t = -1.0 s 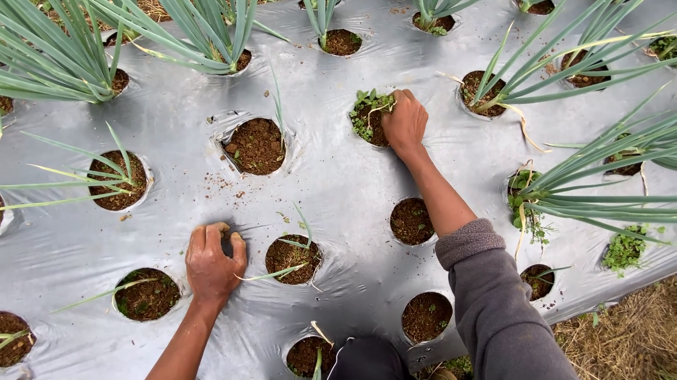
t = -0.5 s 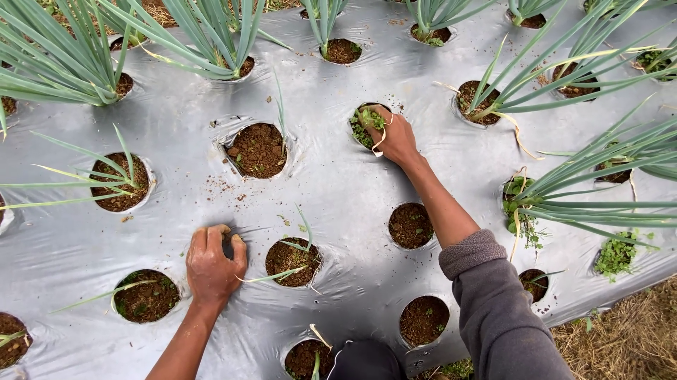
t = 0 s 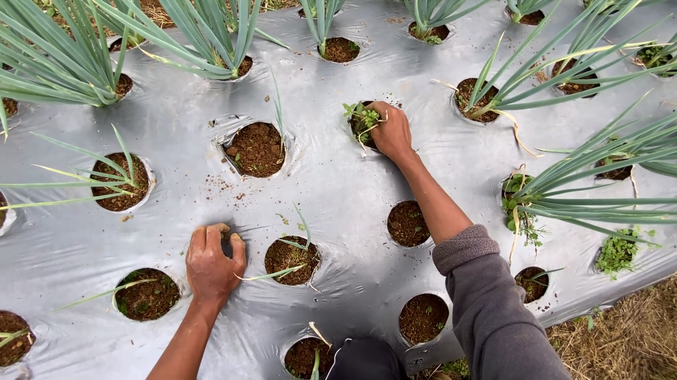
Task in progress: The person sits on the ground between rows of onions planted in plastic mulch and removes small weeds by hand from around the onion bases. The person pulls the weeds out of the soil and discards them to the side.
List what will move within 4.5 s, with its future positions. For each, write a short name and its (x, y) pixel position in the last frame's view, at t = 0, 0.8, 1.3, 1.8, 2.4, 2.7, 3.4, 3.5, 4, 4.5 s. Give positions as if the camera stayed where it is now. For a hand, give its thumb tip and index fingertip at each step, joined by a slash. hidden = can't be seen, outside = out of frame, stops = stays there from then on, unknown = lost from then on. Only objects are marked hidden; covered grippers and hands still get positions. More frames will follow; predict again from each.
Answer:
clump of small green weeds: (363, 116) (381, 115) (360, 134) (384, 125) (365, 124) (365, 124) (479, 114) (489, 153) outside hidden
left hand: (232, 236)/(226, 230) (232, 236)/(228, 231) (233, 236)/(228, 230) (233, 237)/(227, 230) (233, 235)/(229, 229) (233, 236)/(228, 231) (237, 237)/(231, 230) (236, 237)/(229, 230) (228, 224)/(222, 217) (407, 271)/(413, 251)
right hand: (365, 115)/(363, 111) (381, 118)/(382, 118) (366, 133)/(363, 127) (368, 131)/(368, 130) (367, 129)/(365, 117) (371, 122)/(370, 124) (460, 105)/(456, 119) (466, 145)/(488, 150) outside outside

